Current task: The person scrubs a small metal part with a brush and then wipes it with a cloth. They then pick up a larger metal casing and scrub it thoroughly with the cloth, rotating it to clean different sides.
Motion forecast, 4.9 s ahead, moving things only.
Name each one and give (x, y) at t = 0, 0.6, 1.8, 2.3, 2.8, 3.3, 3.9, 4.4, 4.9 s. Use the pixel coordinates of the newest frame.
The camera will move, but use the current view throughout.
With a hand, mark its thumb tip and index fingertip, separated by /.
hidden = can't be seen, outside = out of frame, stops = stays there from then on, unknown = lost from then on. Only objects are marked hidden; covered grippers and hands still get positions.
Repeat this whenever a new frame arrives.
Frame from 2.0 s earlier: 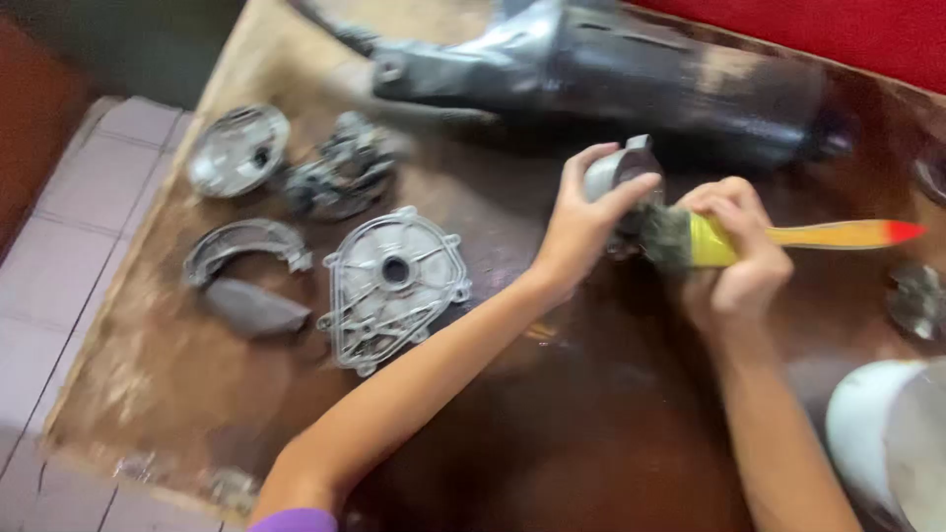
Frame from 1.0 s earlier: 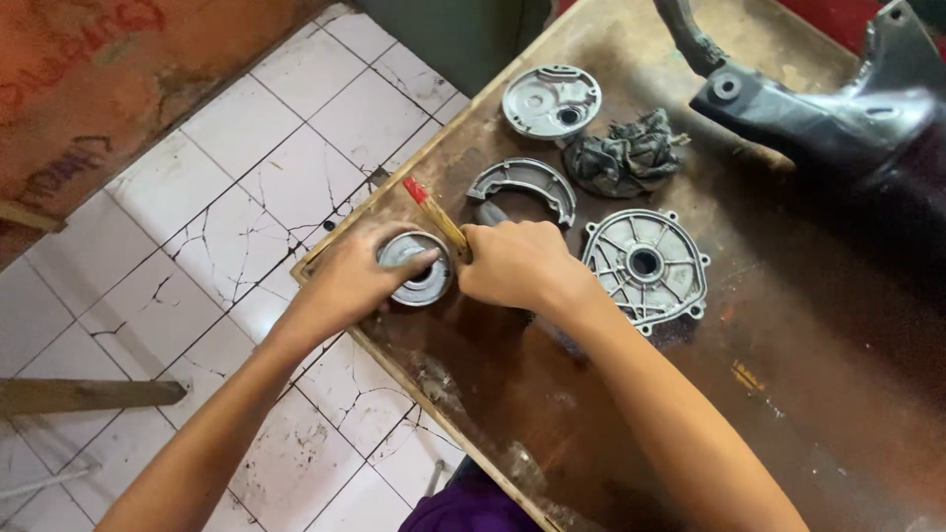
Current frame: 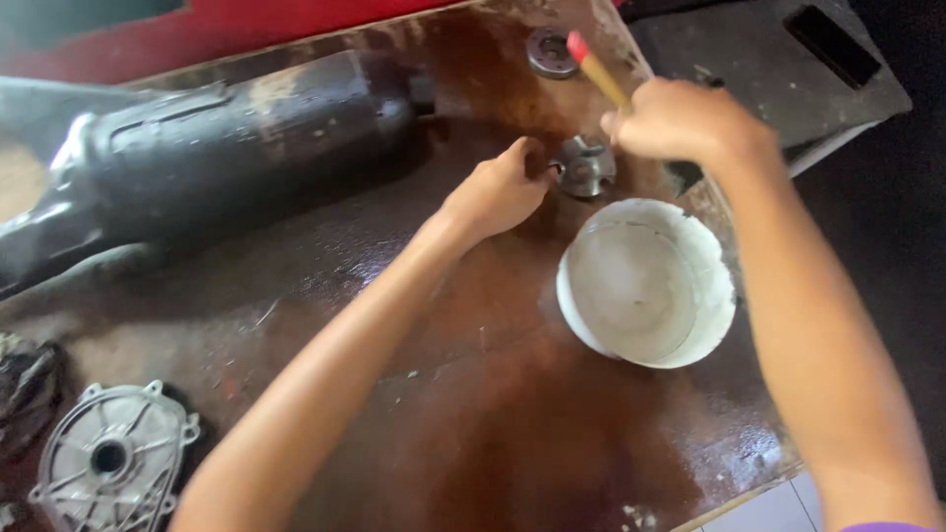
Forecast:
yellow paintbrush with red tip: (621, 100) (604, 118) (331, 318) (342, 315) (352, 306) (354, 288) (336, 339) (338, 349) (348, 346)
small notched metal plate with center hole: (582, 167) (566, 166) (253, 302) (260, 298) (263, 296) (263, 301) stops
left hand: (553, 174)/(540, 153) (600, 179)/(573, 140) (209, 277)/(267, 241) (221, 278)/(276, 240) (221, 276)/(274, 239) (211, 277)/(272, 242) (235, 275)/(287, 242) (234, 276)/(283, 243) (229, 281)/(265, 240)
right hand: (608, 123)/(627, 129) (576, 123)/(580, 160) (266, 317)/(274, 289) (286, 324)/(275, 311) (294, 310)/(284, 303) (304, 283)/(305, 279) (285, 306)/(282, 291) (286, 319)/(287, 310) (298, 313)/(300, 306)

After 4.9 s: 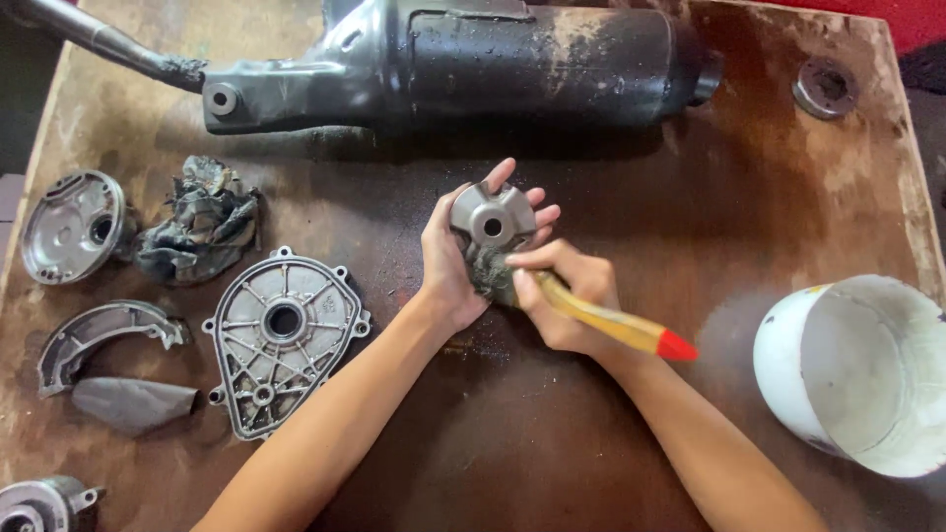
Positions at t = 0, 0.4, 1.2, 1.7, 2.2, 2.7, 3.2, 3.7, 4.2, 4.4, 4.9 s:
yellow paintbrush with red tip: (579, 310) (617, 271) (570, 313) (585, 298) (598, 289) (608, 319) (609, 279) (621, 264) (598, 275) (606, 278) (618, 272)
small notched metal plate with center hole: (492, 226) (494, 220) (512, 229) (503, 226) (490, 222) (495, 216) (519, 213) (523, 227) (507, 233) stops
left hand: (463, 185)/(513, 157) (464, 189)/(512, 156) (486, 185)/(541, 175) (472, 182)/(527, 166) (461, 178)/(511, 155) (453, 181)/(496, 186) (476, 181)/(516, 184) (503, 193)/(548, 176) (480, 185)/(538, 180) (484, 190)/(539, 183) (486, 189)/(530, 177)
right hand: (539, 254)/(541, 246) (574, 227)/(570, 214) (509, 282)/(505, 269) (521, 276)/(516, 264) (531, 266)/(526, 255) (551, 277)/(554, 266) (547, 238)/(552, 223) (567, 222)/(568, 211) (549, 237)/(555, 230) (538, 248)/(547, 240) (551, 251)/(566, 248)

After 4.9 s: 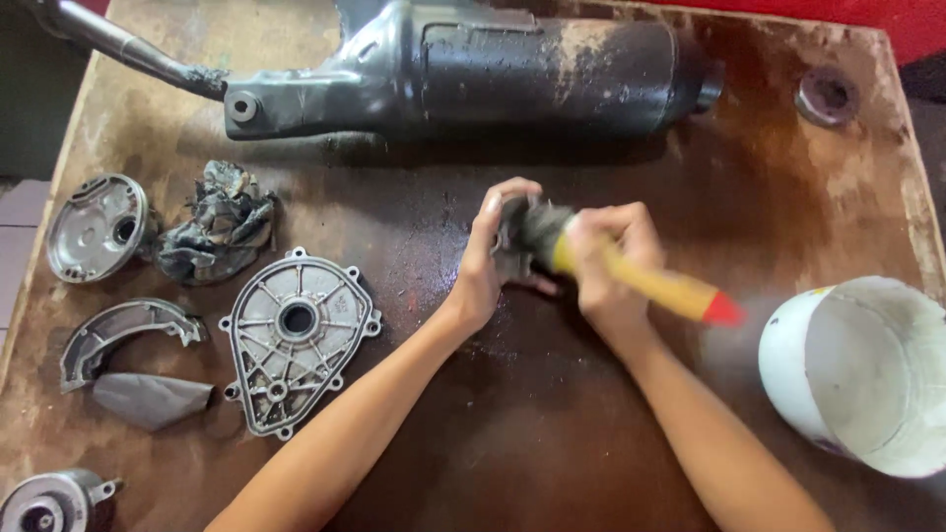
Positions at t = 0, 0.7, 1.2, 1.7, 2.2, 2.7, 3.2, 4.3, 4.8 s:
yellow paintbrush with red tip: (624, 270) (612, 292) (613, 279) (618, 274) (699, 301) (877, 227) (890, 233) stops
small notched metal plate with center hole: (514, 239) (519, 238) (517, 237) (512, 233) (562, 249) (712, 228) (489, 200) (527, 219) (559, 222)
crumpled dirty gray cloth: (216, 225) (216, 225) (216, 225) (216, 225) (216, 225) (216, 225) (216, 225) (558, 197) (595, 185)
left hand: (495, 192)/(537, 182) (494, 199)/(540, 194) (491, 196)/(539, 192) (483, 193)/(533, 190) (546, 204)/(579, 200) (732, 174)/(735, 185) (446, 148)/(495, 137) (496, 184)/(547, 165) (529, 193)/(570, 179)
right hand: (557, 253)/(573, 250) (534, 261)/(550, 253) (544, 257)/(551, 253) (553, 238)/(560, 233) (632, 271)/(653, 245) (877, 228)/(884, 214) (608, 148)/(596, 133) (523, 227)/(534, 241) (583, 229)/(596, 199)

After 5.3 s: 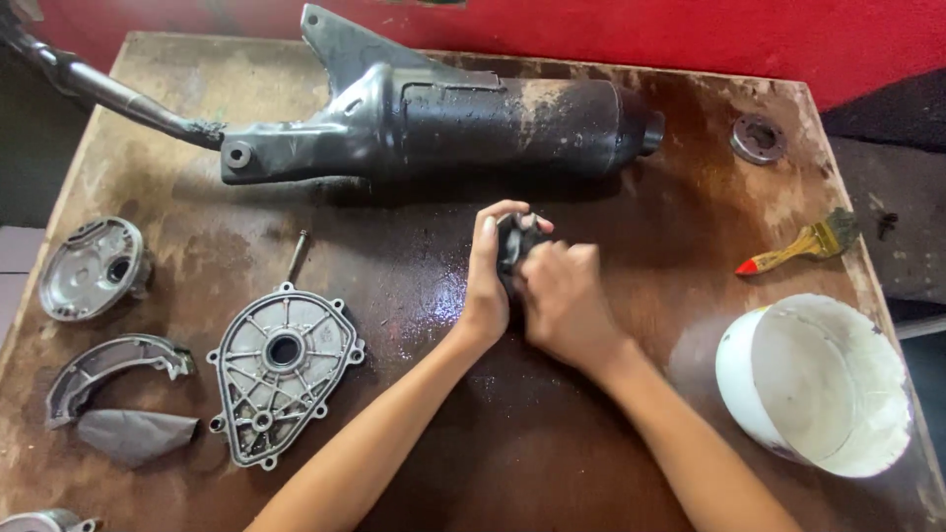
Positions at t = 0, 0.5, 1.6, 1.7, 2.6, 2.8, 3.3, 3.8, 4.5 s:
crumpled dirty gray cloth: (526, 259) (545, 258) (512, 283) (527, 287) (543, 246) (545, 249) (529, 259) (516, 285) (514, 295)
left hand: (486, 223)/(522, 209) (521, 232)/(539, 219) (498, 214)/(522, 212) (509, 218)/(542, 225) (496, 235)/(531, 206) (470, 222)/(533, 217) (484, 219)/(530, 222) (484, 223)/(525, 222) (482, 235)/(524, 230)
right hand: (517, 279)/(519, 269) (532, 272)/(541, 246) (519, 313)/(504, 274) (529, 301)/(516, 274) (533, 254)/(541, 223) (533, 265)/(537, 258) (532, 259)/(542, 259) (525, 278)/(526, 264) (516, 291)/(522, 283)

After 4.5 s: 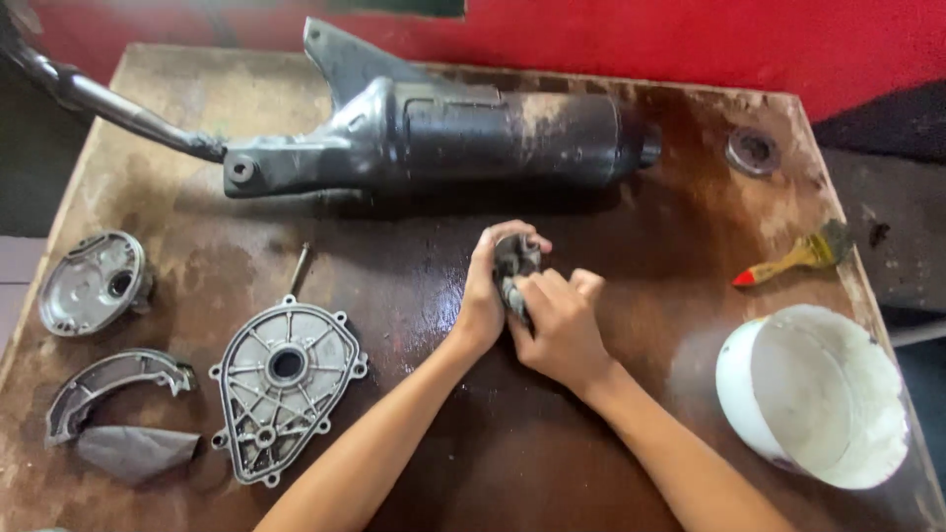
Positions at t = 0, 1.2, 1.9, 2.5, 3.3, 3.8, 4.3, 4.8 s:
small notched metal plate with center hole: (514, 263) (529, 244) (526, 240) (520, 224) (533, 229) (526, 219) (518, 201) (526, 212)
crumpled dirty gray cloth: (516, 297) (541, 279) (536, 315) (558, 227) (565, 235) (560, 242) (528, 279) (578, 232)
left hand: (485, 237)/(526, 233) (496, 214)/(546, 207) (498, 174)/(525, 174) (487, 183)/(532, 167) (502, 190)/(566, 171) (495, 179)/(554, 157) (469, 161)/(541, 159) (487, 168)/(549, 167)
right hand: (519, 293)/(524, 285) (549, 286)/(544, 261) (531, 305)/(540, 279) (541, 266)/(542, 232) (574, 194)/(582, 190) (567, 194)/(574, 201) (539, 250)/(544, 235) (555, 264)/(571, 238)

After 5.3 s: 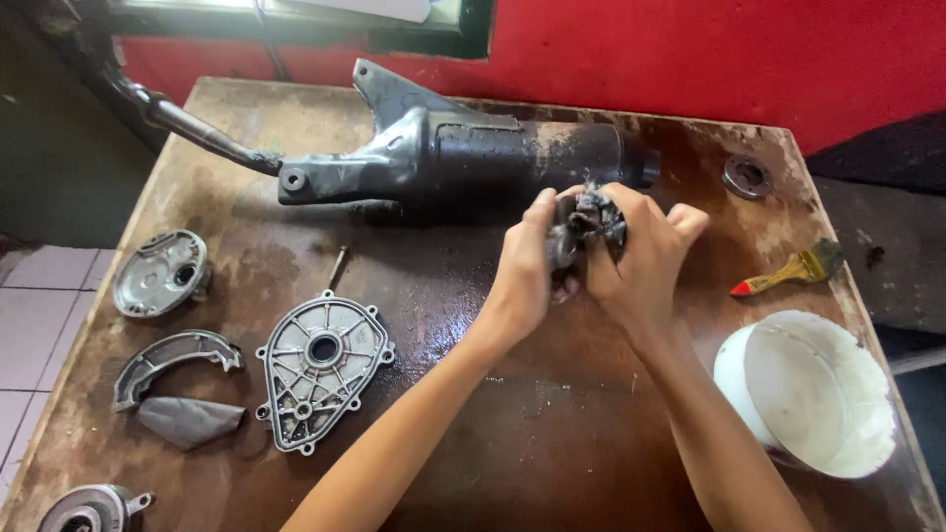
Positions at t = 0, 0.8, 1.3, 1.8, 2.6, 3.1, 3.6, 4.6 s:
small notched metal plate with center hole: (560, 239) (561, 250) (575, 241) (553, 237) (660, 243) (760, 244) (761, 238) (719, 247)
crumpled dirty gray cloth: (596, 219) (584, 232) (602, 291) (579, 296) (697, 260) (803, 240) (785, 236) (424, 288)
large ribbed metal casing: (322, 368) (322, 368) (322, 368) (322, 368) (322, 368) (322, 368) (322, 368) (364, 332)
left hand: (541, 196)/(593, 201) (549, 202)/(606, 193) (543, 197)/(616, 192) (521, 194)/(594, 186) (681, 241)/(673, 207) (750, 261)/(763, 229) (752, 267)/(760, 229) (374, 303)/(327, 262)
right hand: (575, 238)/(584, 223) (582, 222)/(597, 204) (595, 244)/(609, 233) (580, 252)/(591, 236) (677, 266)/(687, 242) (796, 249)/(801, 243) (771, 242)/(775, 246) (421, 296)/(431, 281)

